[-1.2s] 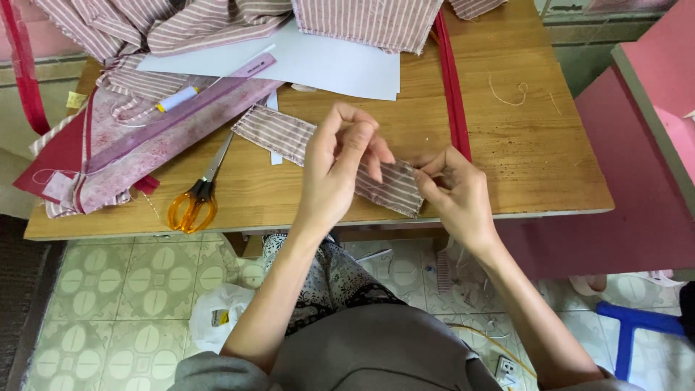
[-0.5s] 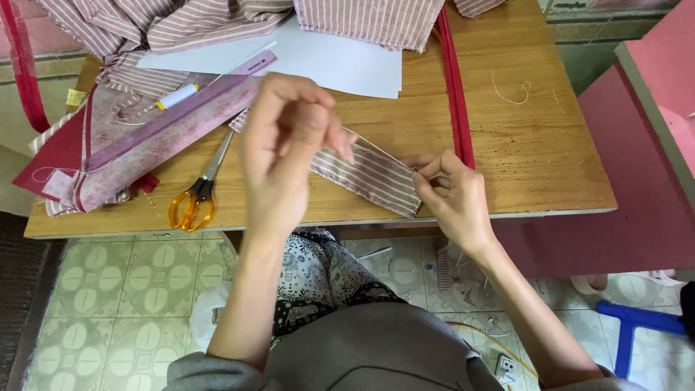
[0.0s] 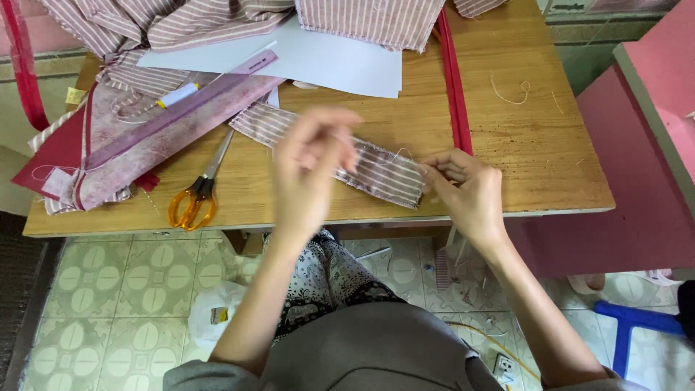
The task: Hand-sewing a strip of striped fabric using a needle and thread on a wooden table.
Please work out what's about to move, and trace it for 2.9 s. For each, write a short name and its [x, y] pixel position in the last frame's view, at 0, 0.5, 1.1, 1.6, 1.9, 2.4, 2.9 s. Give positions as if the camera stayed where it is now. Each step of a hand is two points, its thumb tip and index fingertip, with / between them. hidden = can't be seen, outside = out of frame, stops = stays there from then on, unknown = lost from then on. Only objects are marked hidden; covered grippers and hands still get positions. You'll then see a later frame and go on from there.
sewing needle with thread: [356, 127] [413, 166] [408, 164] [410, 144] [374, 128] [296, 101] [420, 161]
left hand: [346, 134]/[357, 125] [403, 175]/[413, 171] [406, 172]/[408, 157] [409, 137]/[416, 137] [364, 122]/[378, 121] [297, 113]/[303, 100] [412, 171]/[415, 169]
right hand: [419, 171]/[420, 166] [427, 166]/[428, 162] [423, 172]/[420, 165] [421, 171]/[430, 170] [421, 169]/[427, 171] [427, 164]/[428, 159] [433, 157]/[435, 154]

